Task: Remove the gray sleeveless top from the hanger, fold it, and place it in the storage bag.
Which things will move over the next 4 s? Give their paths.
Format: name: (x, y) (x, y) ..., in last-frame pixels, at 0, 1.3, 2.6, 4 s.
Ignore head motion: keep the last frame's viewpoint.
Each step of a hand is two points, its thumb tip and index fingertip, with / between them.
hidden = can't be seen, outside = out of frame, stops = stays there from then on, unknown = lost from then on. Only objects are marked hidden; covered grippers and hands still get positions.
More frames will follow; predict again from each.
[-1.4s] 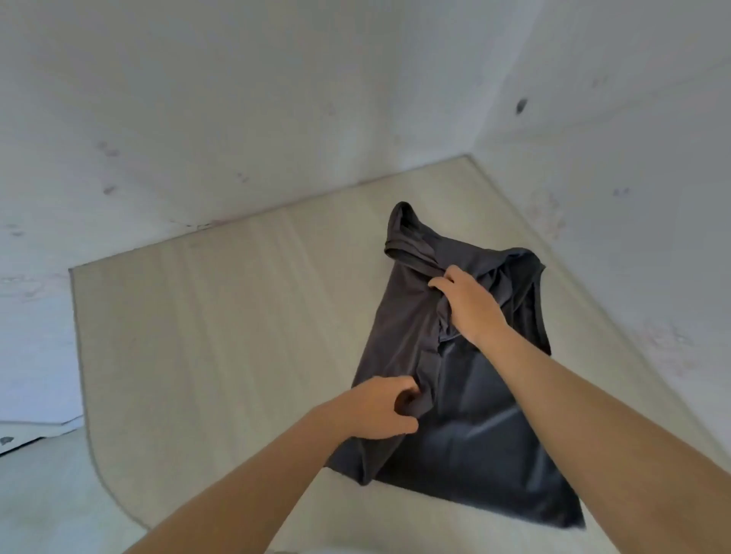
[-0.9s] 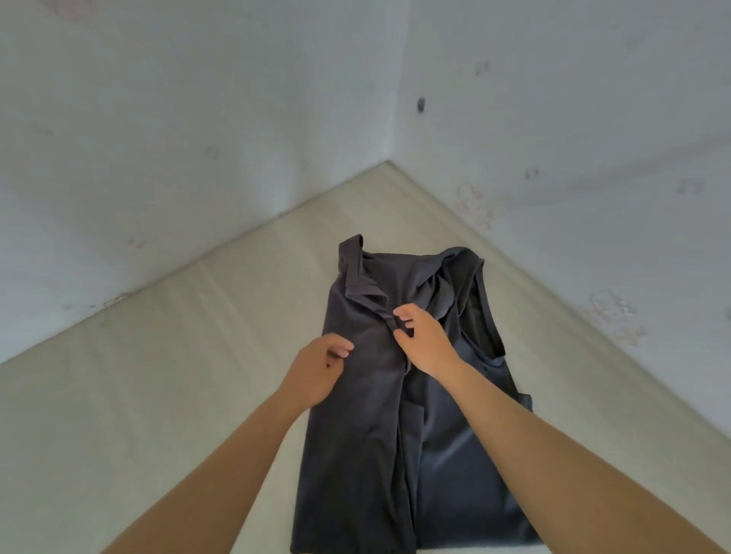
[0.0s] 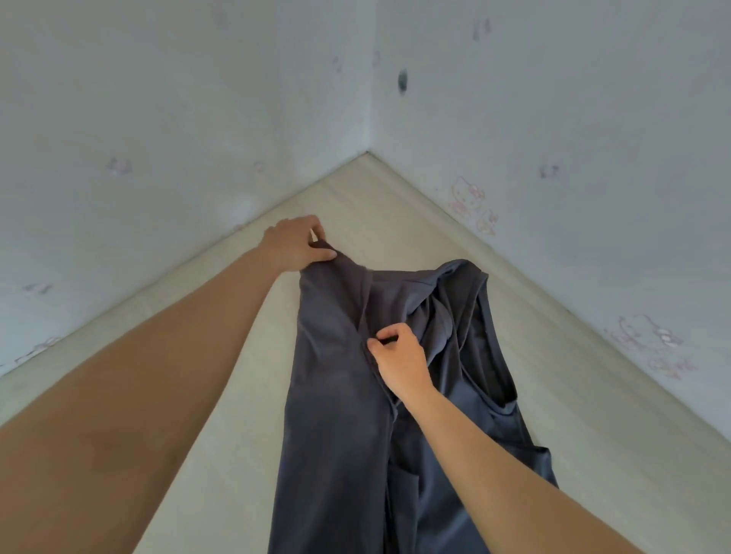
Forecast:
dark gray sleeveless top: (397, 423) (399, 483) (450, 443) (371, 472)
left hand: (336, 251)/(320, 243) (363, 537)/(363, 513) (526, 328)/(495, 339) (327, 511)/(363, 475)
right hand: (370, 335)/(375, 337) (461, 520)/(459, 501) (522, 449)/(549, 450) outside/(385, 514)

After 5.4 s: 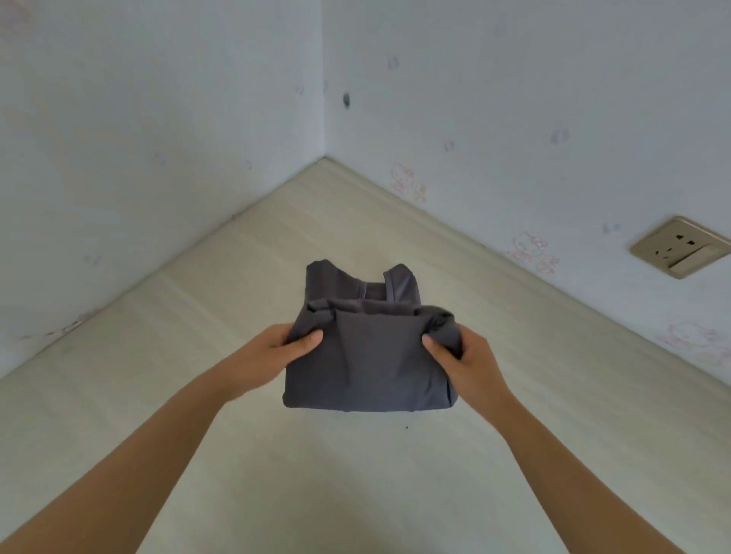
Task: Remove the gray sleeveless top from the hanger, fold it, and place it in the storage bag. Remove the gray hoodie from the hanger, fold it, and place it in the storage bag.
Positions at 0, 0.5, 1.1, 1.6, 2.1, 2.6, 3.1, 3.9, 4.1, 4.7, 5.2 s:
dark gray sleeveless top: (370, 352) (364, 330) (366, 322) (358, 378) outside outside hidden outside outside outside outside
left hand: (321, 336)/(333, 343) (310, 279)/(308, 287) (318, 297)/(313, 313) (308, 339)/(304, 353) (391, 481)/(376, 496) outside unknown
right hand: (424, 335)/(425, 338) (412, 287)/(413, 294) (398, 298)/(414, 298) (413, 355)/(413, 335) outside/(519, 553) outside unknown

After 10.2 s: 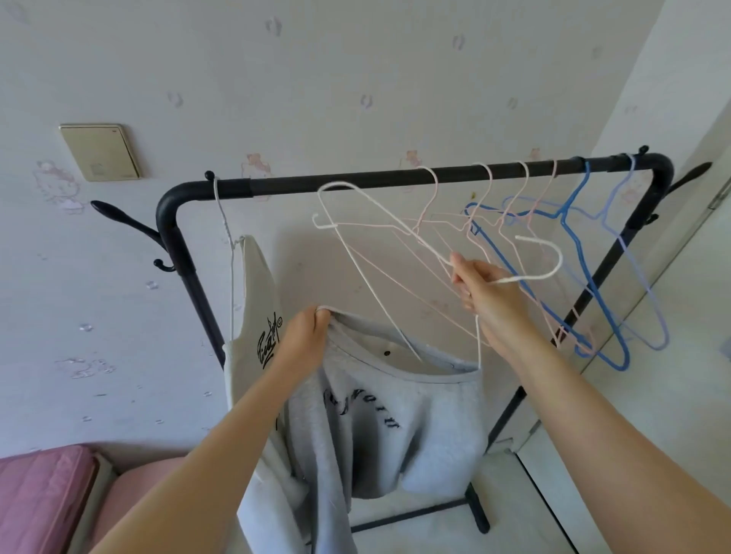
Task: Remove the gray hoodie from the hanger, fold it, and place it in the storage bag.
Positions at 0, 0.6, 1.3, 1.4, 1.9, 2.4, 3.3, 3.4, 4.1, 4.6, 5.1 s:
gray HUANQIU short-sleeved sweatshirt: (383, 423) (301, 424) (303, 451) (313, 473) outside outside hidden hidden hidden hidden hidden
white wire hanger: (420, 280) (383, 279) (352, 270) (344, 276) (344, 276) hidden hidden hidden hidden hidden hidden
left hand: (320, 309)/(324, 331) (298, 312)/(284, 330) (317, 333)/(288, 350) (355, 364)/(324, 374) outside unknown
right hand: (449, 256)/(455, 284) (365, 232)/(374, 253) (337, 242)/(339, 246) (363, 266)/(363, 267) outside unknown

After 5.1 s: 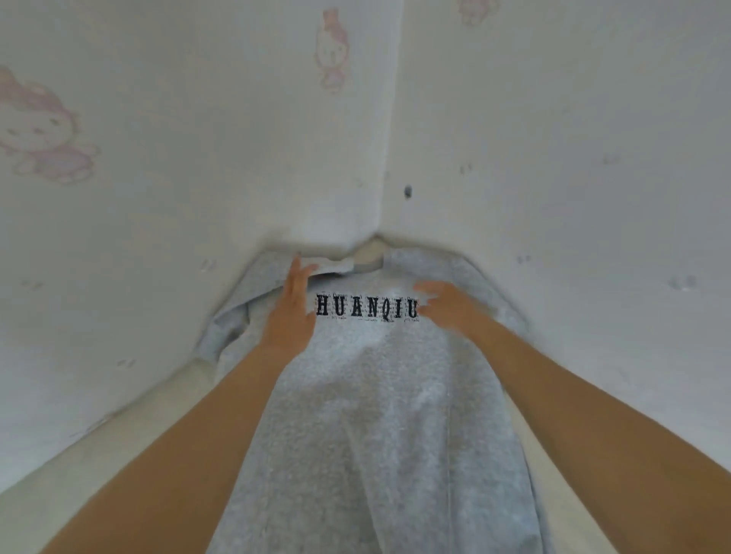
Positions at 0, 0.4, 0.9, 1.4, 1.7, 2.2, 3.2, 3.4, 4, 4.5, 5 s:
gray HUANQIU short-sleeved sweatshirt: (377, 411) (360, 432) (364, 448) (363, 443) (368, 466) (381, 488) (391, 521) (391, 521) (383, 446) (374, 444) (408, 434)
left hand: (310, 312)/(315, 267) outside/(312, 507) outside outside outside outside outside outside/(197, 520) (213, 382)/(207, 380) (228, 389)/(246, 370) (301, 435)/(314, 424)
right hand: (416, 306)/(409, 286) (395, 514)/(393, 467) outside outside outside outside outside/(370, 538) (347, 488)/(341, 465) (255, 370)/(267, 322) (267, 300)/(264, 316) (363, 325)/(363, 324)

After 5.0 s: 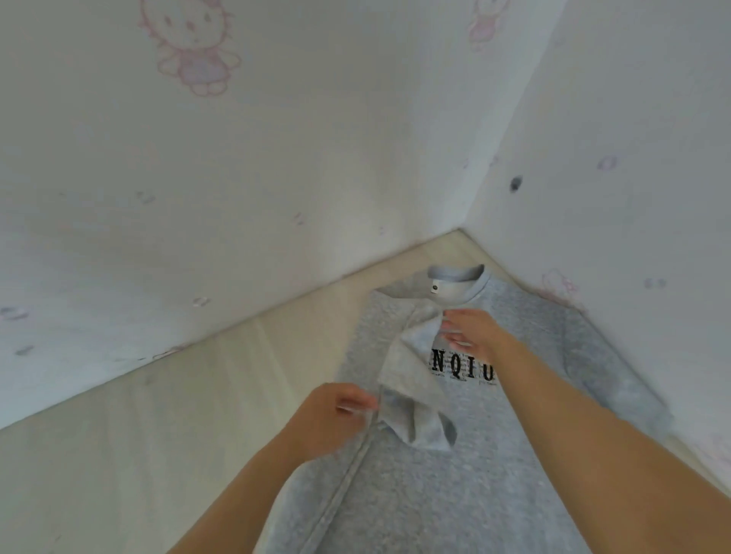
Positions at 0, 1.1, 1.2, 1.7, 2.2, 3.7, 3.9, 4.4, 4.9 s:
gray HUANQIU short-sleeved sweatshirt: (463, 445) (464, 418) (465, 421) (460, 427) (458, 423) (466, 430) (462, 443) (472, 502) (498, 538)
left hand: (363, 417)/(380, 410) (397, 257)/(395, 253) (388, 257)/(394, 252) (400, 263)/(396, 267) (378, 285)/(384, 277) (400, 478)/(392, 443) (361, 536)/(357, 493) outside outside
right hand: (442, 317)/(439, 316) (472, 380)/(469, 384) (485, 374)/(480, 378) (458, 357)/(468, 357) (469, 364)/(499, 356) (477, 336)/(457, 346) (474, 350)/(463, 356) (438, 467)/(436, 473) outside/(352, 523)

